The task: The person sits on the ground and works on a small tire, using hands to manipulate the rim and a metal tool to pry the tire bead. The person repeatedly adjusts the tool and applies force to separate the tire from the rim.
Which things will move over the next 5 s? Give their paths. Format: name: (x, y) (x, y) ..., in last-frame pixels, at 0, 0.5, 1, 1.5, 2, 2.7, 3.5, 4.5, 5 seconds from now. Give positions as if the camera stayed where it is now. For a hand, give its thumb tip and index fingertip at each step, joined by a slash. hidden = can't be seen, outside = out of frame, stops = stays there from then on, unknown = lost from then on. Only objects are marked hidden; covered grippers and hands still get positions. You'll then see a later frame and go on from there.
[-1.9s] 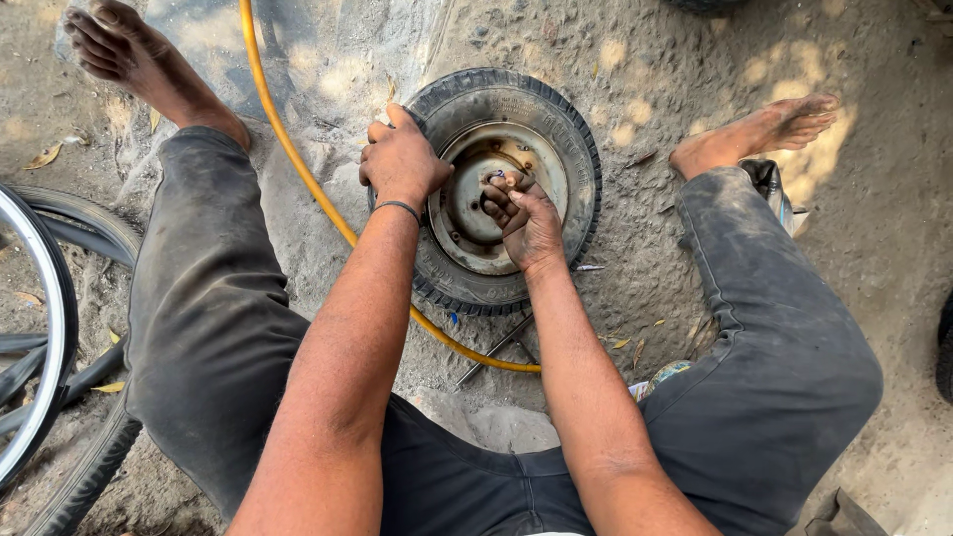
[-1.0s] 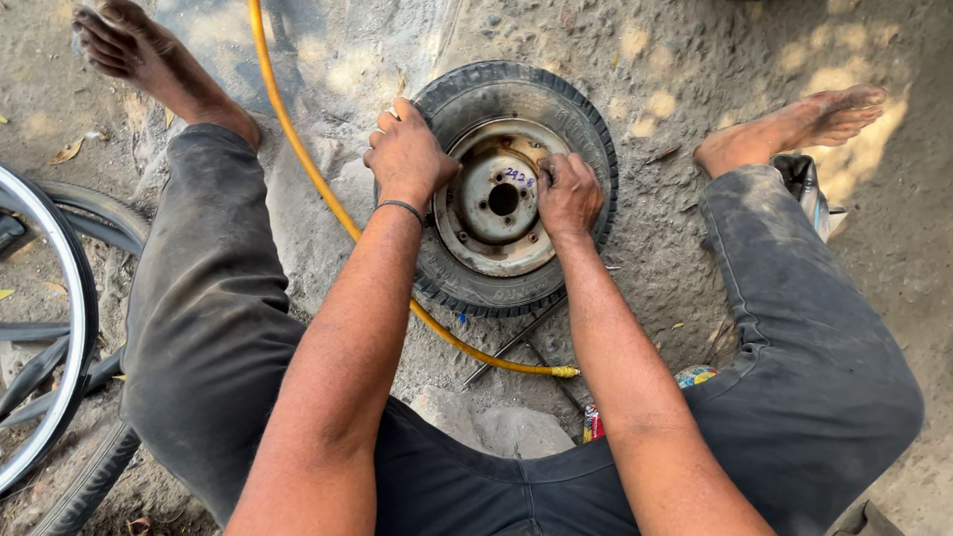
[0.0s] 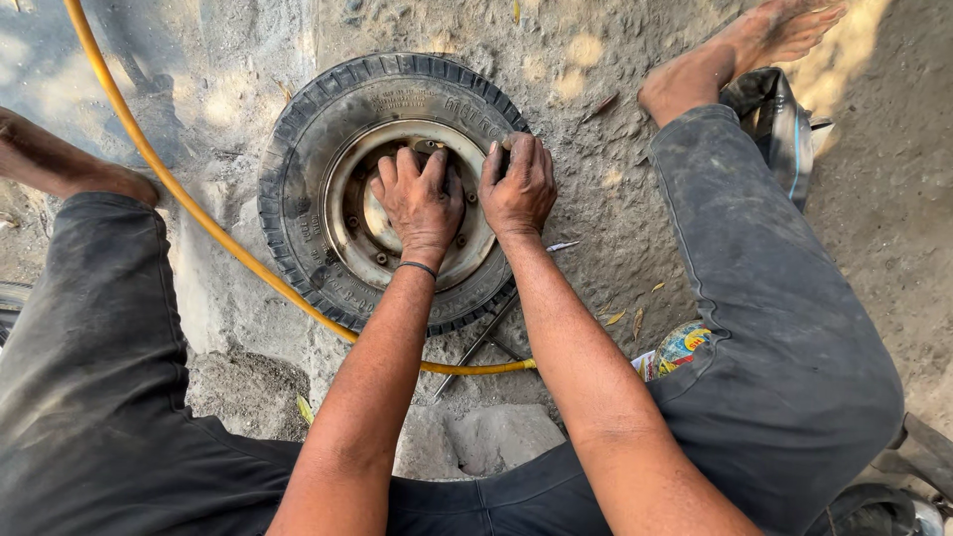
small tire on metal rim: (402, 197) (399, 195) (399, 197) (403, 202) (430, 208) (443, 197) (432, 179) (442, 182) (446, 151)
left hand: (451, 176)/(440, 156) (451, 173)/(436, 158) (452, 176)/(435, 155) (456, 181)/(436, 158) (448, 185)/(440, 155) (300, 115)/(242, 74) (267, 72)/(217, 52) (288, 95)/(231, 68) unknown
right hand: (494, 144)/(509, 142) (493, 142)/(507, 140) (491, 141)/(506, 140) (494, 147)/(508, 145) (501, 138)/(517, 143) (492, 138)/(478, 111) (456, 140)/(452, 127) (433, 134)/(442, 132) (466, 109)/(471, 114)

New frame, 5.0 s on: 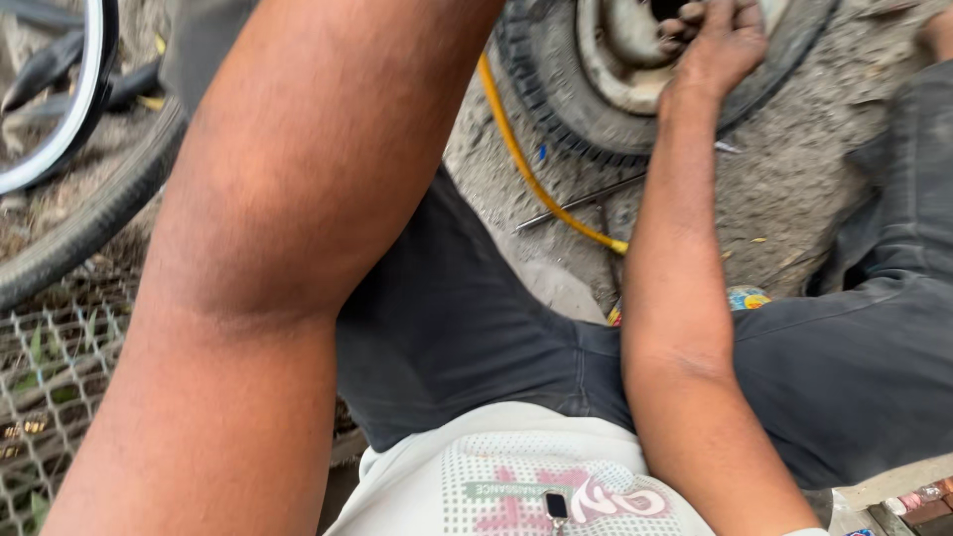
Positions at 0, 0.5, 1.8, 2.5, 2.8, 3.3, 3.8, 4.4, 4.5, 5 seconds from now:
small tire on metal rim: (663, 30) (703, 16) (665, 31) (653, 33) (653, 39) (645, 28) (651, 15) (704, 1) stops
right hand: outside/(717, 3) (675, 1)/outside outside outside (675, 3)/(671, 5) outside outside outside (916, 347)/(914, 349) (682, 341)/(685, 343)

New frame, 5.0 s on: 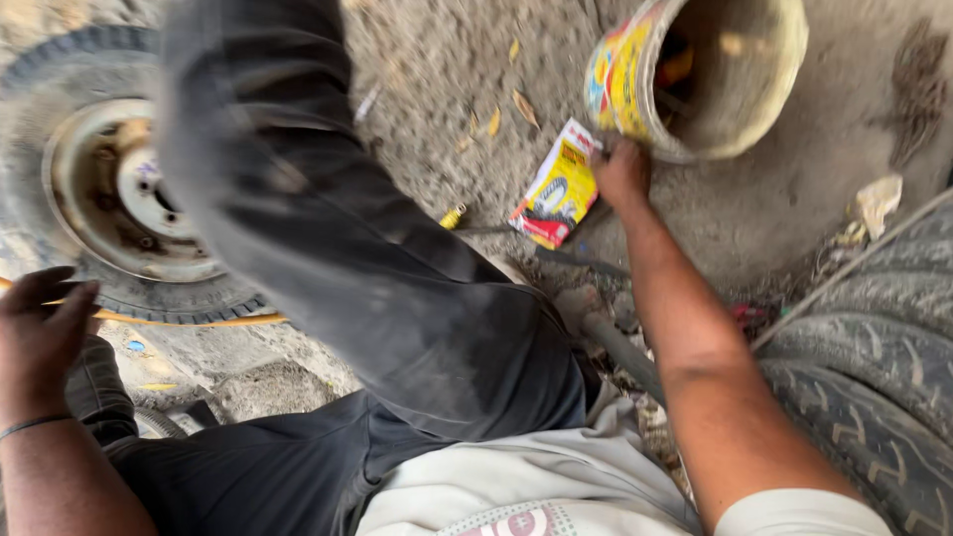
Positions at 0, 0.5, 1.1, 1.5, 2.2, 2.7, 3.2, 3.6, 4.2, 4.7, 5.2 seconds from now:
metal T-handle socket wrench: (488, 231) (488, 231) hidden hidden outside outside outside (20, 188) (96, 180) (184, 181) (225, 240)
left hand: (99, 284)/(80, 274) (132, 298)/(113, 292) (124, 309)/(100, 299) (92, 322)/(65, 307) (62, 304)/(36, 291) (19, 298)/outside (4, 289)/outside (34, 276)/(16, 260) (157, 328)/(54, 308) (166, 298)/(160, 295) (2, 56)/outside
right hand: (595, 150)/(601, 145) (527, 197)/(531, 181) (483, 241)/(482, 225) (484, 266)/(490, 252) (634, 52)/(651, 93) outside outside/(0, 206) outside outside/(25, 72) outside (241, 286)/(291, 279)

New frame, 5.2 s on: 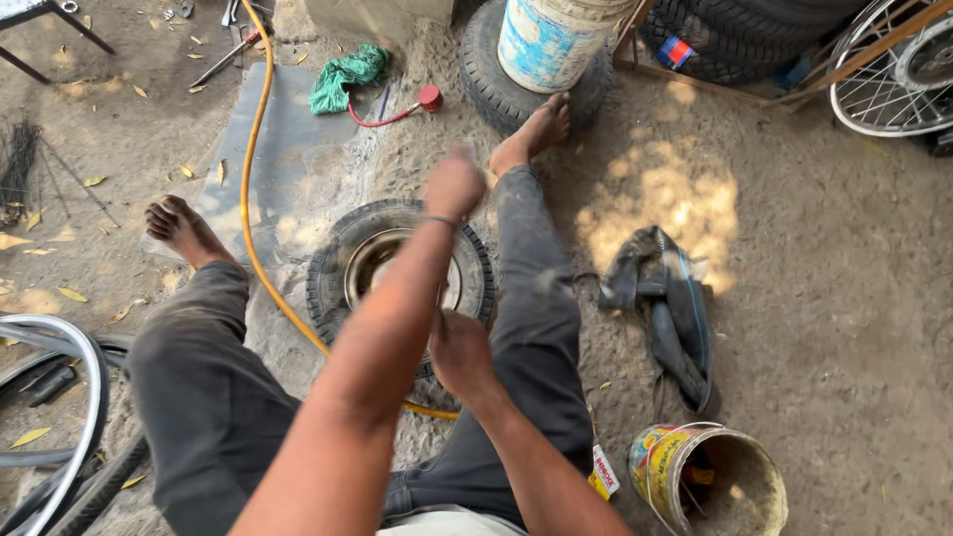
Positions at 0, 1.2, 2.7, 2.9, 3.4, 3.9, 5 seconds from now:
metal T-handle socket wrench: (442, 290) (472, 293) (485, 256) (482, 245) (481, 262) hidden (435, 214)
left hand: (477, 175)/(466, 160) (569, 253)/(569, 236) (467, 300)/(456, 285) (461, 271)/(443, 273) (491, 128)/(483, 138) (550, 150)/(535, 137) (356, 253)/(356, 236)
right hand: (439, 313)/(444, 336) (429, 351)/(426, 336) (548, 194)/(558, 179) (546, 177)/(545, 163) (485, 343)/(491, 371) (439, 311)/(450, 338) (422, 223)/(436, 211)

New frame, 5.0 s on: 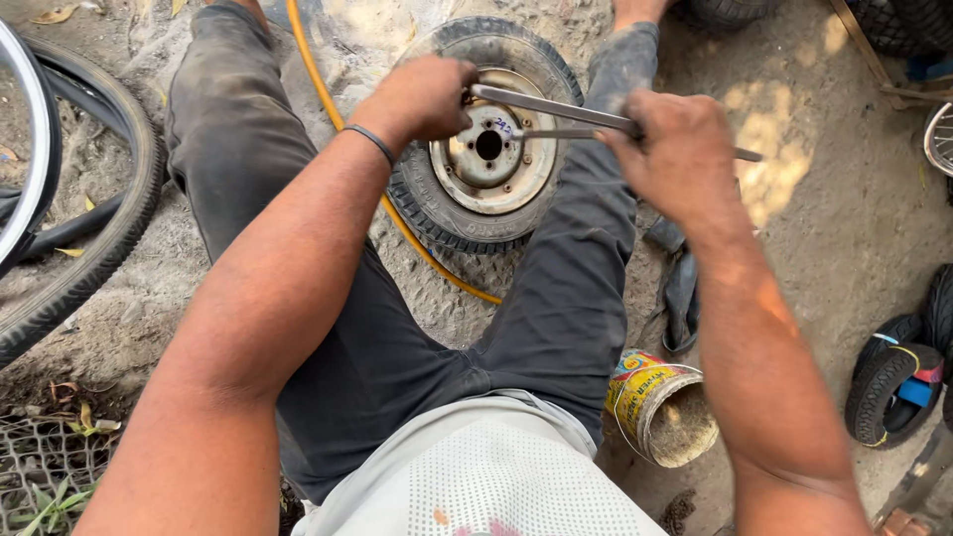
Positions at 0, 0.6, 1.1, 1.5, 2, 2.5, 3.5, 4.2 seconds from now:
metal T-handle socket wrench: (603, 122) (515, 128) (500, 92) (549, 88) (524, 168) (528, 195) (568, 154) (544, 167)
left hand: (463, 121)/(467, 93) (488, 144)/(488, 128) (488, 134)/(478, 114) (525, 162)/(515, 126) outside (458, 247)/(437, 214) (510, 223)/(573, 177) (604, 34)/(607, 8)
right hand: (599, 138)/(626, 130) (503, 134)/(525, 129) (505, 133)/(529, 131) (542, 68)/(583, 48) (495, 275)/(506, 237) (632, 165)/(645, 150) (544, 203)/(538, 206) (500, 280)/(489, 285)

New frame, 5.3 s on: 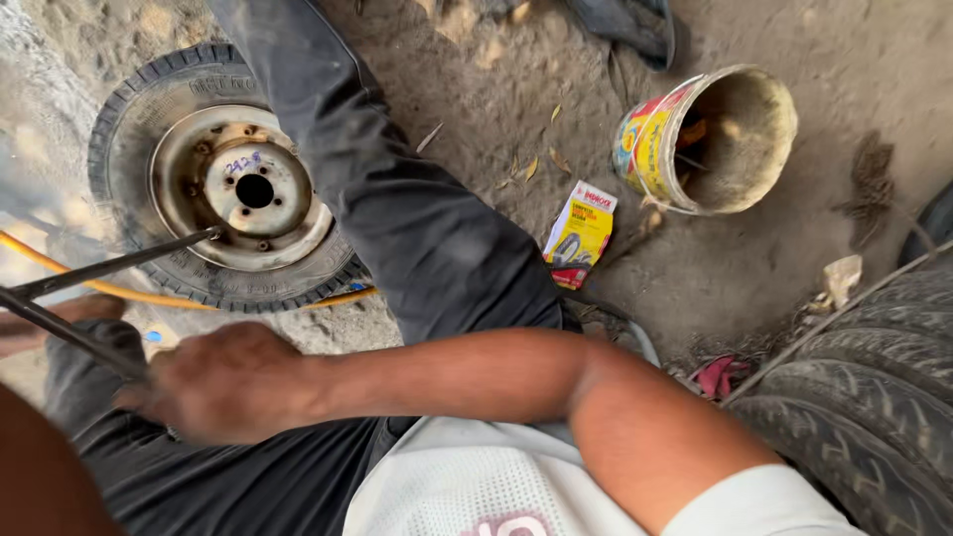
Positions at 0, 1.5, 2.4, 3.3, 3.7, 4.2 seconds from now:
metal T-handle socket wrench: (30, 298) (153, 197) (141, 129) (146, 47) (217, 106) (193, 81)
right hand: (139, 402)/(191, 402) (177, 232)/(198, 211) (154, 151)/(149, 143) (130, 88)/(119, 34) (149, 67)/(158, 61) outside

